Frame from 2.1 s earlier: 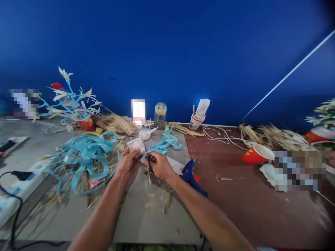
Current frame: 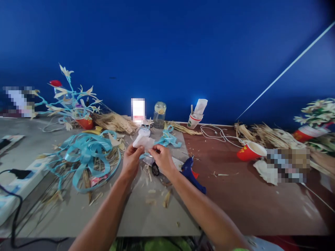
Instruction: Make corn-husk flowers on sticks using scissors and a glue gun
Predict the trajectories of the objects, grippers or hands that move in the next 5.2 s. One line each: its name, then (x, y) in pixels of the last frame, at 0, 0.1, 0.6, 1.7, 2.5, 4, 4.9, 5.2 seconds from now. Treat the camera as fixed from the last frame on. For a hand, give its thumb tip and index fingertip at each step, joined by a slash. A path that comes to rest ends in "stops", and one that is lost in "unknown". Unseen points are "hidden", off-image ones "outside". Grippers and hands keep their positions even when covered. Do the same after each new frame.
black-handled scissors: (155, 166) (155, 166) (155, 166) (155, 166) (156, 161) (162, 144) (157, 159) (158, 160)
pale corn-husk strip: (144, 142) (144, 143) (155, 143) (151, 144) (145, 144) stops
wide pale corn-husk piece: hidden hidden (136, 141) (133, 148) stops
left hand: (145, 147)/(143, 145) (145, 147)/(143, 146) (139, 145)/(136, 147) (151, 148)/(151, 149) (145, 146)/(145, 147) (149, 148)/(147, 151) stops
right hand: (148, 150)/(149, 153) (150, 150)/(151, 154) (153, 148)/(156, 151) (152, 147)/(149, 153) (157, 169)/(159, 158) (153, 149)/(156, 141) (158, 163)/(159, 155) (158, 163)/(155, 160)

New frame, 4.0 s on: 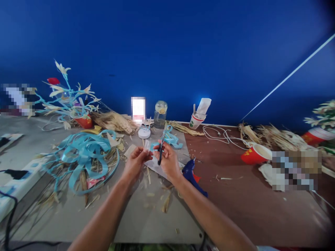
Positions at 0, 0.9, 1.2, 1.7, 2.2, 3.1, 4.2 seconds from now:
black-handled scissors: (162, 146) (156, 161) (157, 162) (157, 169) stops
right hand: (153, 152)/(156, 142) (158, 165)/(159, 156) (158, 165)/(155, 162) (152, 155)/(152, 158) (153, 154)/(154, 158) (171, 144)/(172, 148) (156, 151)/(156, 149)

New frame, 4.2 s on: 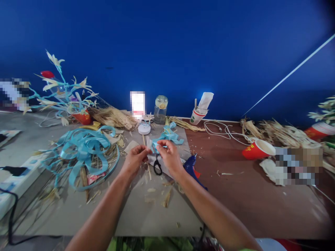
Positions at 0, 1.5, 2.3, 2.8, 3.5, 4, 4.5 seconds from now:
black-handled scissors: (158, 164) (158, 164) (157, 162) (158, 161) (156, 165) (155, 150) (149, 152)
pale corn-husk strip: (149, 144) (156, 147) (145, 142) (143, 140) (141, 140) (143, 140) (143, 140)
left hand: (152, 149)/(149, 152) (153, 149)/(154, 149) (146, 145)/(145, 148) (145, 144)/(143, 147) (142, 144)/(141, 147) (146, 144)/(144, 148) (146, 145)/(144, 149)
right hand: (156, 147)/(156, 145) (158, 145)/(158, 147) (158, 168)/(161, 158) (159, 167)/(161, 156) (159, 158)/(157, 158) (152, 156)/(151, 145) (150, 161)/(146, 153)

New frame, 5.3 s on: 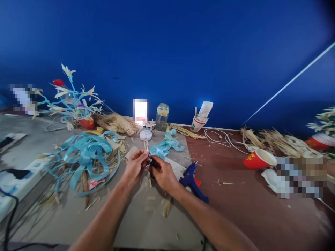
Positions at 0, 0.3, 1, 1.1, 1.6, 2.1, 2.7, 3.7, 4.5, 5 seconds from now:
black-handled scissors: (151, 160) (150, 160) (163, 154) (167, 151) (171, 149) (171, 148) (153, 162) (151, 162) (169, 149) (173, 148)
pale corn-husk strip: (146, 146) (146, 147) (149, 153) (152, 153) (158, 156) (158, 155) (146, 148) (146, 147) (156, 155) (157, 156)
left hand: (150, 151)/(147, 156) (150, 152)/(147, 156) (152, 153)/(149, 158) (154, 155)/(151, 159) (160, 160)/(155, 163) (160, 159)/(155, 163) (149, 152)/(146, 155) (148, 152)/(146, 155) (157, 159)/(153, 162) (157, 159)/(153, 163)
right hand: (151, 167)/(147, 159) (152, 167)/(147, 160) (156, 158)/(160, 151) (159, 154)/(164, 148) (163, 151)/(168, 144) (165, 149)/(169, 144) (149, 170)/(149, 161) (149, 171)/(147, 163) (161, 153)/(167, 144) (166, 150)/(171, 143)

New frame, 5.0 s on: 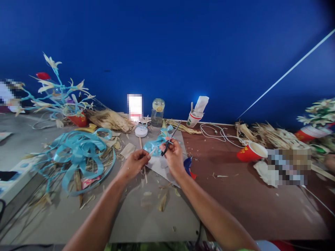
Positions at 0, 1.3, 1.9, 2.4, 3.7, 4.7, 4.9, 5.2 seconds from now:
black-handled scissors: (168, 144) (169, 144) (163, 146) (151, 159) (144, 165) stops
pale corn-husk strip: (152, 152) (142, 149) (140, 144) (134, 142) (138, 146) (140, 147) (136, 147) (131, 147)
left hand: (152, 155)/(149, 160) (142, 148)/(144, 153) (143, 148)/(140, 152) (136, 145)/(136, 147) (141, 147)/(142, 150) (142, 148)/(142, 152) (138, 146)/(138, 150) (132, 144)/(133, 146)
right hand: (161, 147)/(166, 139) (163, 145)/(168, 139) (159, 147)/(159, 144) (154, 162)/(157, 158) (153, 158)/(156, 163) (159, 148)/(157, 144) (148, 159)/(145, 159) (137, 168)/(142, 166)

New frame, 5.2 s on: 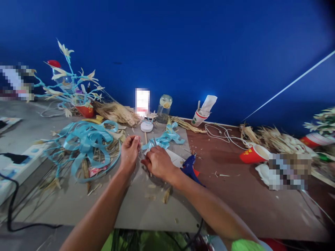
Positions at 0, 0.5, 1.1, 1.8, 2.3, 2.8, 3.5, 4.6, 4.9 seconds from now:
pale corn-husk strip: (139, 140) (139, 140) (148, 143) hidden hidden hidden hidden hidden hidden
left hand: (140, 137)/(141, 140) (142, 138)/(142, 139) (149, 142)/(147, 148) (142, 145)/(143, 149) (142, 148)/(143, 145) (143, 141)/(146, 139) (153, 148)/(156, 150) (152, 148)/(155, 151) (152, 149)/(154, 154)
right hand: (143, 161)/(148, 160) (151, 156)/(152, 159) (154, 147)/(153, 149) (150, 149)/(146, 150) (149, 150)/(145, 149) (163, 130)/(158, 130) (177, 119)/(174, 121) (162, 128)/(163, 133) (164, 128)/(161, 130)

